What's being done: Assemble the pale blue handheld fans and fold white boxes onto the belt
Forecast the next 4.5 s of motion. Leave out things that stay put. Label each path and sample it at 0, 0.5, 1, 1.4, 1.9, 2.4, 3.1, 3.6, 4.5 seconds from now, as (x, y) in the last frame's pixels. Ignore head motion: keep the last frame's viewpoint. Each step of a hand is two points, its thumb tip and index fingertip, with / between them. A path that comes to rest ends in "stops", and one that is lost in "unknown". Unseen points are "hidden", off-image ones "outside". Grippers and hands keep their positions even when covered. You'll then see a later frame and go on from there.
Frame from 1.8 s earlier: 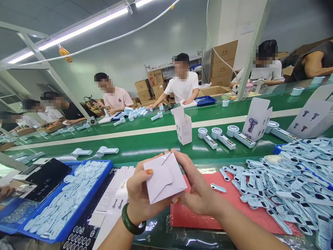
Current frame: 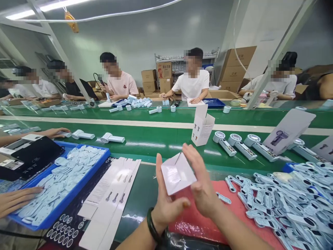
white printed carton: (178, 174) (165, 148) (187, 127) (190, 127) stops
white printed carton: (112, 198) (112, 198) (112, 198) (120, 188) (143, 236) outside (220, 223) (260, 226) (223, 209)
left hand: (185, 200)/(160, 156) (157, 151)/(157, 146) (123, 196)/(112, 183) (117, 198)/(124, 184) (135, 217)/(134, 191) outside/(165, 220) (171, 222)/(156, 168) (181, 212)/(191, 189) (176, 191)/(169, 179)
right hand: (199, 191)/(188, 151) (169, 143)/(175, 135) (179, 140)/(193, 134) (159, 153)/(159, 154) (174, 239)/(162, 225) (188, 229)/(181, 221) (204, 226)/(198, 222) (200, 200)/(207, 171) (189, 210)/(193, 170)

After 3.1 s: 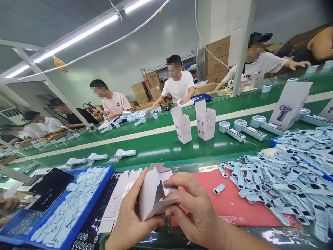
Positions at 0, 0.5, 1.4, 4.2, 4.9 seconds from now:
white printed carton: (155, 194) (168, 189) (159, 185) (174, 123) (174, 127)
left hand: (160, 214)/(144, 172) (167, 204)/(159, 181) (154, 186)/(150, 178) unknown
right hand: (173, 206)/(166, 204) (175, 189)/(173, 164) (170, 200)/(164, 166) (168, 124)/(176, 117) (167, 147)/(172, 140)

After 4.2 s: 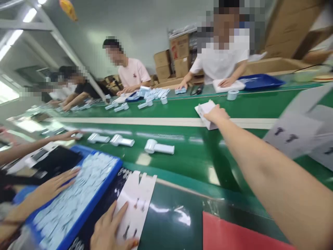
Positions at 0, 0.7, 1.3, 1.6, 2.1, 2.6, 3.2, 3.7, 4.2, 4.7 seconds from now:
white printed carton: (208, 115) (224, 137) (303, 148) stops
white printed carton: (134, 207) (134, 207) outside outside outside outside outside outside outside outside
right hand: (200, 116)/(216, 106) (202, 162)/(211, 150) (184, 231)/(185, 205) unknown

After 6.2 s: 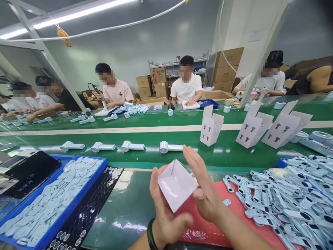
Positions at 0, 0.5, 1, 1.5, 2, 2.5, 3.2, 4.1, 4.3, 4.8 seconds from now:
white printed carton: (177, 185) (173, 148) (191, 121) (233, 129) stops
pale blue handheld fan: (171, 147) (171, 147) (171, 147) (171, 147) (182, 144) (190, 161) (195, 194) (196, 205) (200, 205) (200, 207)
pale blue fan handle cover: (226, 203) (226, 203) (226, 203) (226, 203) (213, 204) (223, 196) (203, 193) (203, 204) (206, 205) (204, 207)
left hand: (180, 202)/(152, 163) (156, 164)/(153, 155) (168, 167)/(169, 163) (177, 164)/(175, 157) (184, 143)/(180, 141) (193, 163)/(191, 159) (203, 194)/(206, 194) (202, 205)/(207, 200) (203, 208)/(207, 203) (205, 216)/(207, 208)
right hand: (191, 200)/(183, 155) (171, 161)/(175, 152) (187, 131)/(199, 126) (221, 167)/(217, 163) (225, 203)/(222, 203) (230, 201)/(221, 193) (212, 192)/(212, 198) (208, 209)/(201, 195) (208, 210)/(202, 196) (209, 215)/(203, 201)

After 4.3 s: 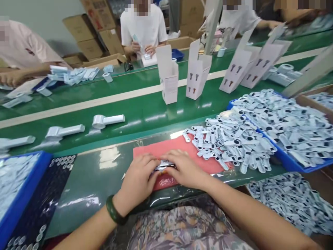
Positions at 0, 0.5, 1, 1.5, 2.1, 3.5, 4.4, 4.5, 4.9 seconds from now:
pale blue handheld fan: (161, 166) (161, 171) (161, 171) (155, 161) (148, 163) (166, 163) (162, 99) stops
pale blue handheld fan: (108, 121) (108, 121) (108, 121) (108, 121) (108, 121) (108, 121) (130, 113) (133, 117) (156, 155)
pale blue fan handle cover: (164, 165) (163, 169) (164, 170) (158, 161) (150, 162) (167, 163) (164, 103) stops
left hand: (158, 170)/(162, 165) (160, 176)/(163, 168) (160, 175)/(163, 168) (155, 163)/(159, 158) (154, 160)/(157, 158) (156, 170)/(162, 161) (131, 113)/(130, 111) (131, 120)/(129, 117) (150, 158)/(153, 152)
right hand: (165, 169)/(159, 159) (165, 173)/(160, 163) (165, 173)/(159, 165) (161, 160)/(157, 156) (163, 157)/(157, 159) (165, 167)/(161, 156) (175, 156)/(169, 155) (176, 160)/(172, 160) (177, 158)/(172, 155)

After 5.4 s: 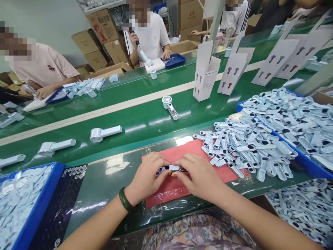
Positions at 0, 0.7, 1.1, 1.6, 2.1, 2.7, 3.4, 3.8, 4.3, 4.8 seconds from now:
pale blue handheld fan: (166, 169) (176, 179) (176, 181) (178, 182) (161, 120) (164, 110) stops
pale blue handheld fan: (106, 133) (106, 133) (106, 133) (106, 133) (106, 133) (122, 125) (162, 156) (171, 174) (175, 174) (180, 181)
pale blue fan handle cover: (173, 168) (180, 178) (181, 183) (183, 183) (165, 124) (166, 114) stops
pale blue fan handle cover: hidden hidden hidden hidden hidden (210, 156) (192, 177) (177, 170) (180, 173) (180, 178)
left hand: (169, 170)/(172, 168) (170, 183)/(176, 178) (172, 184)/(177, 177) (172, 183)/(178, 175) (155, 118)/(157, 119) (125, 129)/(123, 124) (153, 159)/(155, 150) (172, 176)/(174, 164) (173, 177)/(176, 175) (174, 187)/(179, 179)
right hand: (177, 170)/(175, 169) (179, 181)/(171, 172) (177, 183)/(172, 172) (180, 181)/(172, 173) (216, 172)/(212, 169) (207, 158)/(203, 155) (199, 178)/(195, 175) (183, 170)/(183, 171) (181, 174)/(177, 170) (181, 184)/(175, 174)

